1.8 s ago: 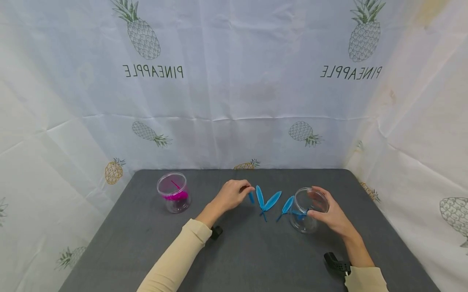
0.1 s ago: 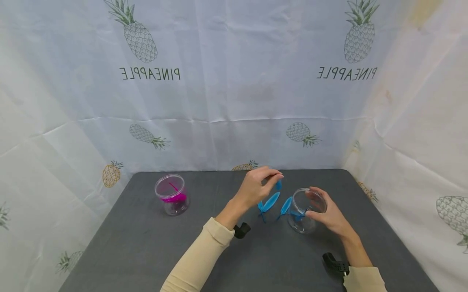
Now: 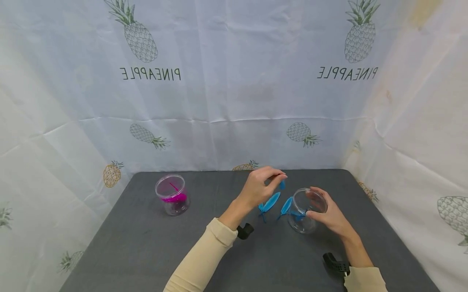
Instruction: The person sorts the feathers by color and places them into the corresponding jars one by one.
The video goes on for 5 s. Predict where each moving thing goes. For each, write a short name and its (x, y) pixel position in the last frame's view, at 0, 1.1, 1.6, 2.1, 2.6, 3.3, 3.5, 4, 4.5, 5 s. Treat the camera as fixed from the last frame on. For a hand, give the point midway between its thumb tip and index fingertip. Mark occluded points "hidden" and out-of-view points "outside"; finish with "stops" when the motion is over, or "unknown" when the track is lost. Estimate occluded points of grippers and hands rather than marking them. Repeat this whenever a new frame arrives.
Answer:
blue feather: (282, 185) (300, 202) (299, 213) (301, 215) (300, 216) hidden hidden hidden hidden hidden
left hand: (287, 179) (307, 196) (309, 201) (310, 202) (304, 196) (279, 192) (274, 192) (267, 198) (264, 203) (265, 207)

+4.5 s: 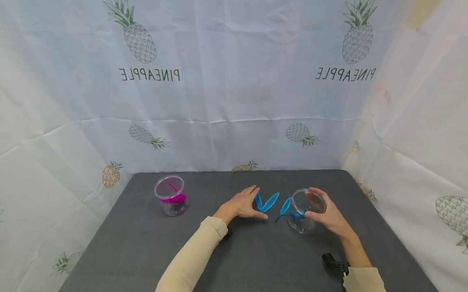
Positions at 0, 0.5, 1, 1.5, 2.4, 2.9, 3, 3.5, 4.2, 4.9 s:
blue feather: (259, 200) (259, 200) (259, 200) (259, 198) (257, 194) (259, 196) (260, 197) (259, 199) (260, 194) (275, 185)
blue feather: (270, 203) (270, 203) (270, 203) (270, 202) (267, 199) (267, 199) (268, 198) (267, 199) (265, 200) (248, 213)

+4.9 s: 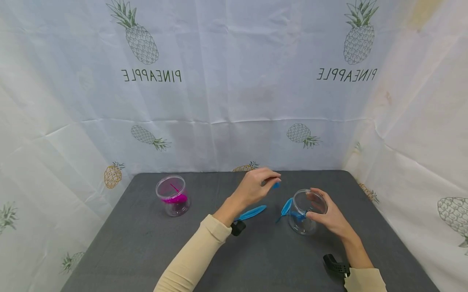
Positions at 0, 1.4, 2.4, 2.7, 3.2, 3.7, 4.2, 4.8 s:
blue feather: (276, 186) (300, 203) (301, 214) (300, 216) hidden hidden hidden hidden
left hand: (281, 181) (306, 197) (307, 207) (304, 206) (287, 203) (272, 205) (266, 210) (252, 214)

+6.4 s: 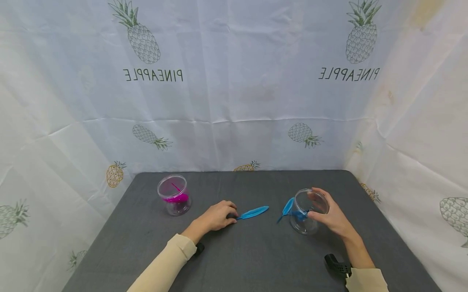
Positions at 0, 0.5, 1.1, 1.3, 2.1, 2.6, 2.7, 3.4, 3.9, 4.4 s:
blue feather: (253, 213) (253, 213) (254, 221) (254, 224) (254, 224) (254, 224) (254, 224) (254, 223) (254, 220) (253, 219)

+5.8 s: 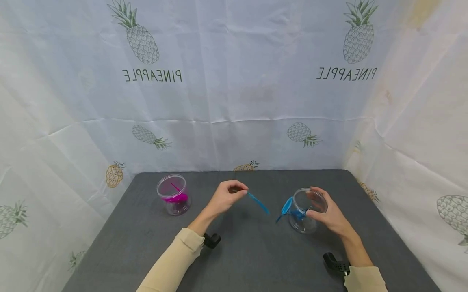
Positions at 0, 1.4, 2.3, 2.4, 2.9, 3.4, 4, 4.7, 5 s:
blue feather: (258, 203) (274, 196) (287, 192) (288, 192) (295, 186) (299, 187) (302, 195) (304, 201) (302, 209)
left hand: (247, 193) (269, 178) (285, 173) (286, 173) (292, 169) (298, 171) (304, 181) (303, 192) (305, 199)

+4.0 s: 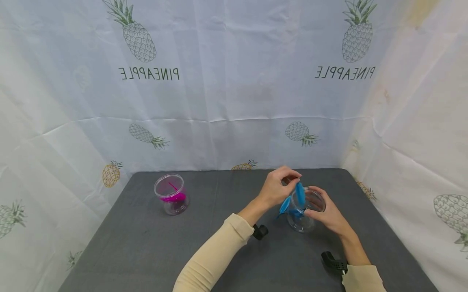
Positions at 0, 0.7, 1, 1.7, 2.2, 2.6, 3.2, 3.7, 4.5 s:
blue feather: (301, 194) (302, 201) (301, 208) (298, 214) hidden hidden hidden hidden hidden
left hand: (302, 180) (302, 191) (303, 198) (294, 192) (287, 199) (283, 205) (283, 217) (282, 220) (281, 221)

